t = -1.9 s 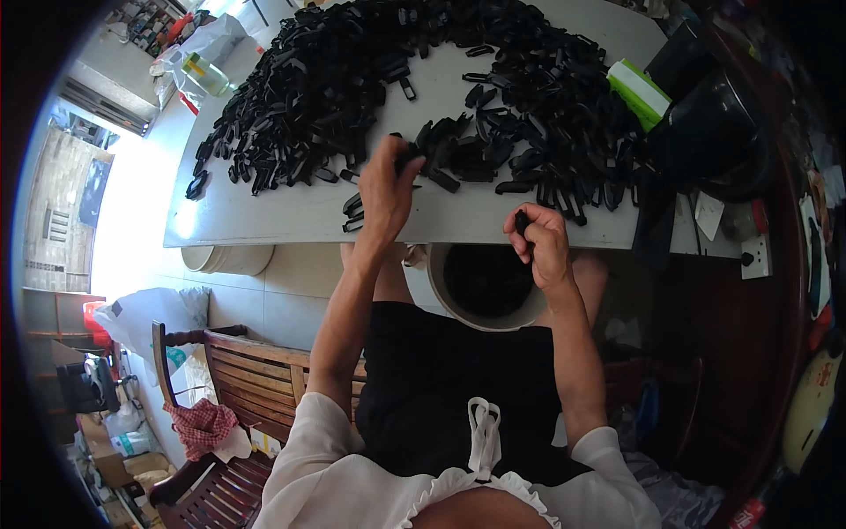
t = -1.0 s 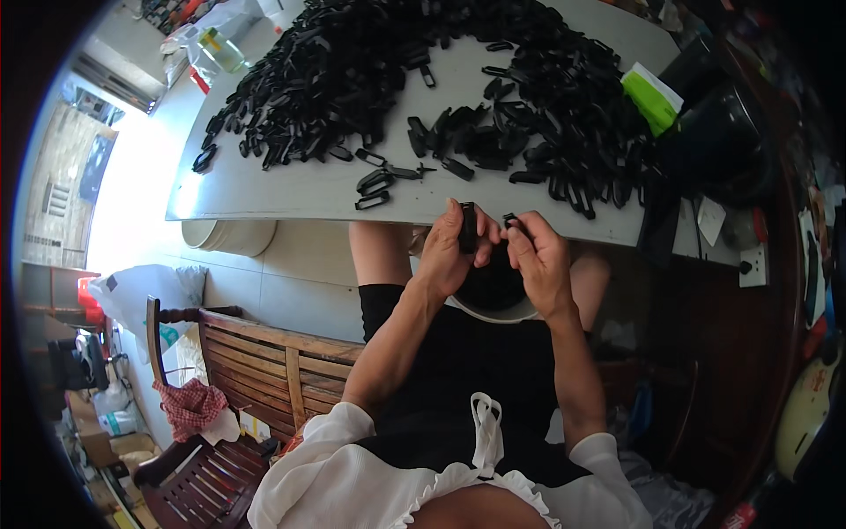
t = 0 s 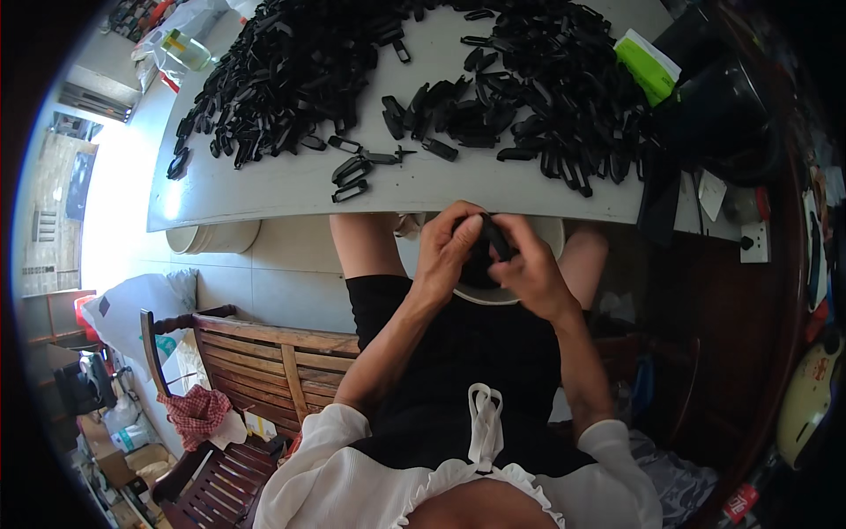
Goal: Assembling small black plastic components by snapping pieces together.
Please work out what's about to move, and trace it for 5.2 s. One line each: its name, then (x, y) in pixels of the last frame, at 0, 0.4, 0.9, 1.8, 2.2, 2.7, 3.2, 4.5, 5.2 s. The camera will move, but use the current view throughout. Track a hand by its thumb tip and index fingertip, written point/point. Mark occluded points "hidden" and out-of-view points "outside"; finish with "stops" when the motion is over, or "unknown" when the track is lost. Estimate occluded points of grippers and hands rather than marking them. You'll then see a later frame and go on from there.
black plastic clip frame: (498, 239) (502, 243) (486, 242) (547, 222) (513, 213) (503, 217) (514, 236) hidden hidden
black plastic clip shell: (440, 149) (440, 149) (440, 149) (467, 168) (491, 218) (489, 221) (505, 230) hidden hidden
black plastic clip frame: (516, 155) (516, 155) (516, 155) (516, 155) (516, 155) (516, 155) (516, 155) (523, 144) (493, 194)
black plastic clip shell: hidden hidden hidden hidden hidden hidden hidden (449, 120) (478, 201)
left hand: (482, 222)/(486, 229) (467, 221)/(492, 217) (453, 214)/(480, 191) (474, 173)/(469, 165) (479, 196)/(497, 203) (480, 202)/(494, 217) (495, 217)/(505, 212) (444, 142)/(440, 120) (467, 168)/(488, 195)
right hand: (495, 253)/(493, 227) (503, 258)/(493, 253) (469, 243)/(473, 230) (537, 225)/(526, 220) (507, 216)/(518, 220) (506, 221)/(518, 225) (502, 256)/(500, 214) (524, 148)/(529, 144) (505, 202)/(503, 188)

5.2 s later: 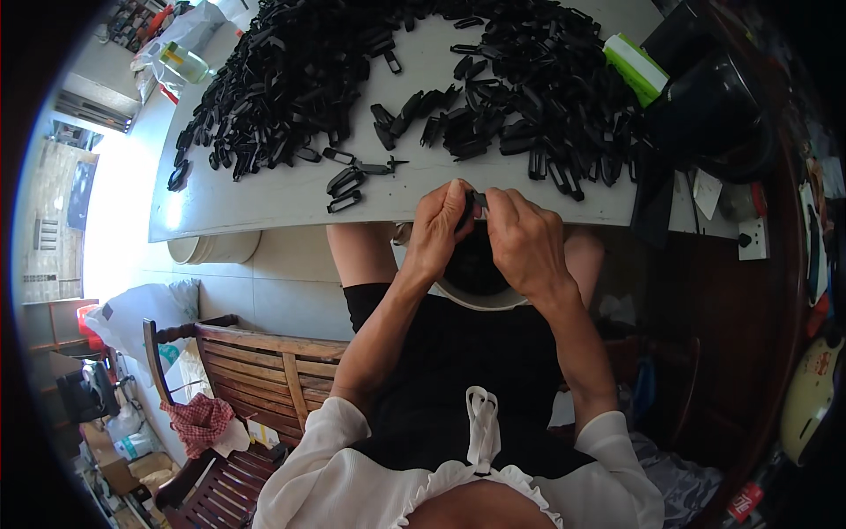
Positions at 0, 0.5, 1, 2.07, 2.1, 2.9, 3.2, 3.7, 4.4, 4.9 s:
black plastic clip frame: (482, 201) (495, 223) hidden hidden hidden hidden hidden hidden hidden hidden
black plastic clip shell: (467, 209) (488, 217) hidden hidden hidden hidden hidden hidden hidden hidden
handful of black plastic clip parts: hidden hidden (426, 114) (433, 109) (428, 110) (499, 240) (488, 250) (493, 245) (466, 263) (491, 245)
left hand: (454, 176)/(477, 202) (473, 199)/(504, 205) (435, 137)/(433, 119) (424, 97)/(439, 103) (416, 98)/(437, 103) (473, 209)/(510, 228) (474, 218)/(502, 232) (471, 222)/(498, 226) (474, 229)/(479, 243) (486, 235)/(487, 236)
right hand: (494, 209)/(491, 195) (492, 234)/(479, 213) (667, 296)/(683, 299) (710, 365)/(708, 366) (709, 366)/(708, 366) (542, 247)/(544, 212) (503, 242)/(486, 218) (492, 235)/(492, 225) (542, 221)/(526, 232) (487, 252)/(511, 239)

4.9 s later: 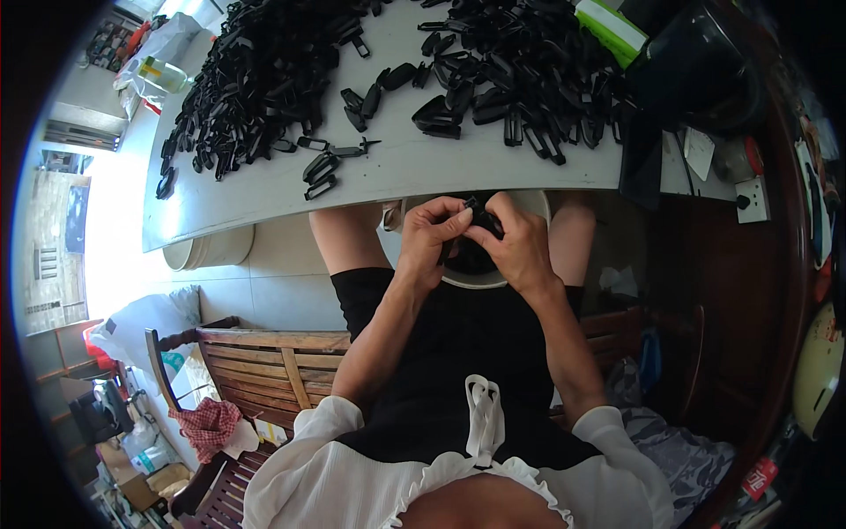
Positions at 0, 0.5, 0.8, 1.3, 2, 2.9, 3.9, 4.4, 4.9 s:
handful of black plastic clip parts: (473, 218) (469, 219) (474, 220) (456, 231) (459, 251) (425, 254) (435, 234) (440, 238) (450, 235)
black plastic clip frame: hidden hidden hidden hidden hidden hidden (481, 88) (495, 204) (495, 214)
left hand: (466, 208)/(468, 209) (466, 207)/(473, 209) (468, 209)/(478, 204) (461, 212)/(470, 222) (465, 227)/(463, 242) (429, 217)/(446, 237) (439, 232)/(447, 217) (440, 217)/(453, 211) (448, 213)/(455, 210)
right hand: (469, 225)/(493, 210) (470, 227)/(485, 214) (477, 219)/(485, 220) (495, 213)/(491, 204) (486, 241)/(492, 243) (474, 254)/(488, 250) (473, 101)/(475, 102) (491, 217)/(481, 212) (485, 218)/(489, 226)

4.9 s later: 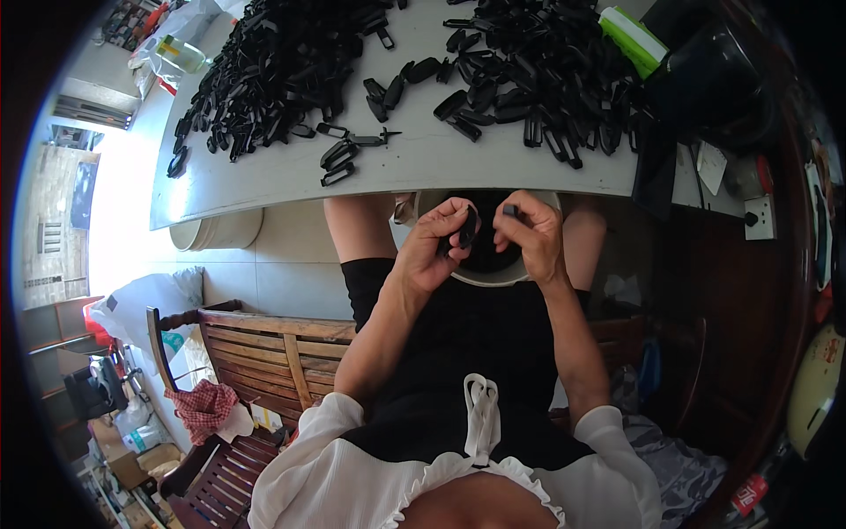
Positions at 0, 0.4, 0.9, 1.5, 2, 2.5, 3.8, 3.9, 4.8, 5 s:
black plastic clip frame: (510, 212) (500, 228) (545, 201) (489, 216) (500, 224) (477, 240) (523, 191) (523, 193) (489, 209) (484, 220)
black plastic clip shell: (465, 127) (465, 127) (465, 127) (465, 127) (465, 127) (465, 127) (491, 197) (491, 199) (480, 209) (477, 214)
left hand: (464, 208)/(470, 205) (467, 214)/(474, 209) (470, 218)/(484, 203) (457, 203)/(476, 204) (455, 202)/(472, 214) (454, 207)/(468, 224) (481, 180)/(502, 194) (480, 181)/(502, 195) (474, 194)/(485, 206) (477, 198)/(489, 203)
right hand: (500, 215)/(504, 223) (489, 230)/(489, 213) (522, 193)/(512, 194) (486, 226)/(496, 200) (484, 221)/(488, 213) (467, 236)/(472, 227) (519, 190)/(525, 179) (515, 193)/(522, 184) (495, 222)/(499, 208) (494, 238)/(494, 206)

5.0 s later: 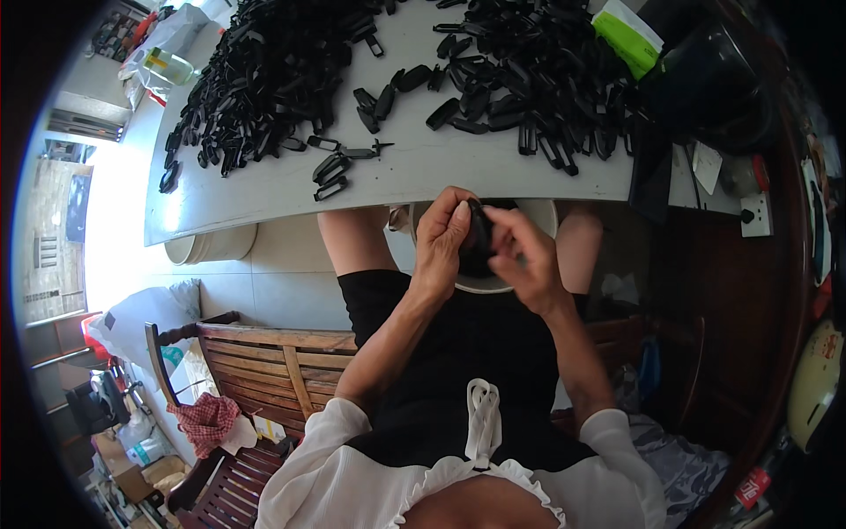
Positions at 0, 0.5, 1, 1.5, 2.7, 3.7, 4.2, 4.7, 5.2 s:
black plastic clip frame: (482, 231) (494, 247) hidden hidden hidden hidden hidden hidden hidden
black plastic clip shell: (476, 226) (491, 244) hidden hidden hidden hidden hidden hidden hidden
black plastic clip piece: (443, 114) (447, 113) (434, 150) (486, 151) (527, 187) (516, 206) (493, 218) (505, 225) (499, 250)
black plastic clip shell: (412, 78) (412, 78) (412, 78) (412, 78) (500, 216) (476, 223) (479, 225) (499, 223) (496, 247)
left hand: (475, 210)/(487, 214) (446, 144)/(441, 119) (426, 164)/(431, 153) (433, 137)/(433, 125) (495, 211)/(490, 202) (472, 198)/(495, 219) (472, 204)/(486, 229) (487, 216)/(506, 218) (391, 100)/(378, 90)
right hand: (493, 249)/(492, 217) (489, 256)/(508, 245) (458, 140)/(468, 123) (481, 157)/(490, 139) (530, 189)/(518, 179) (514, 212)/(523, 207) (505, 225)/(509, 227) (510, 237)/(491, 217) (492, 266)/(505, 249)

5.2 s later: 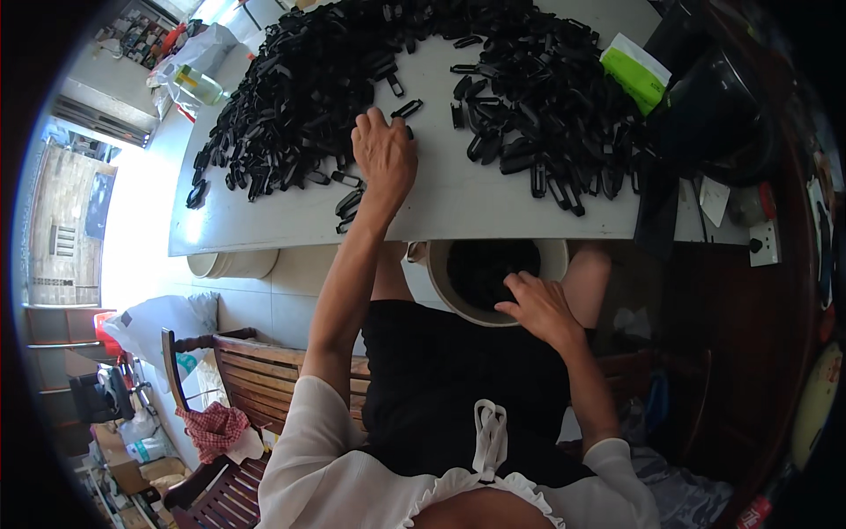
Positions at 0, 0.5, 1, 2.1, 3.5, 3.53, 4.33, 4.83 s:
black plastic clip piece: (402, 132) (456, 180) (443, 212) (525, 215) (485, 222) (485, 222) (519, 266) hidden
black plastic clip shell: (390, 157) (390, 157) (390, 157) (390, 157) (472, 224) (472, 224) (516, 263) hidden
left hand: (409, 138)/(398, 128) (450, 166)/(457, 169) (448, 202)/(443, 201) (416, 210)/(428, 193) (462, 201)/(477, 229) (463, 202)/(478, 229) (484, 224)/(494, 207) (483, 153)/(481, 142)
right hand: (503, 300)/(516, 284) (513, 164)/(508, 157) (504, 166)/(490, 156) (527, 214)/(533, 211) (496, 228)/(503, 230) (497, 230)/(503, 232) (503, 278)/(512, 270) (534, 178)/(532, 170)

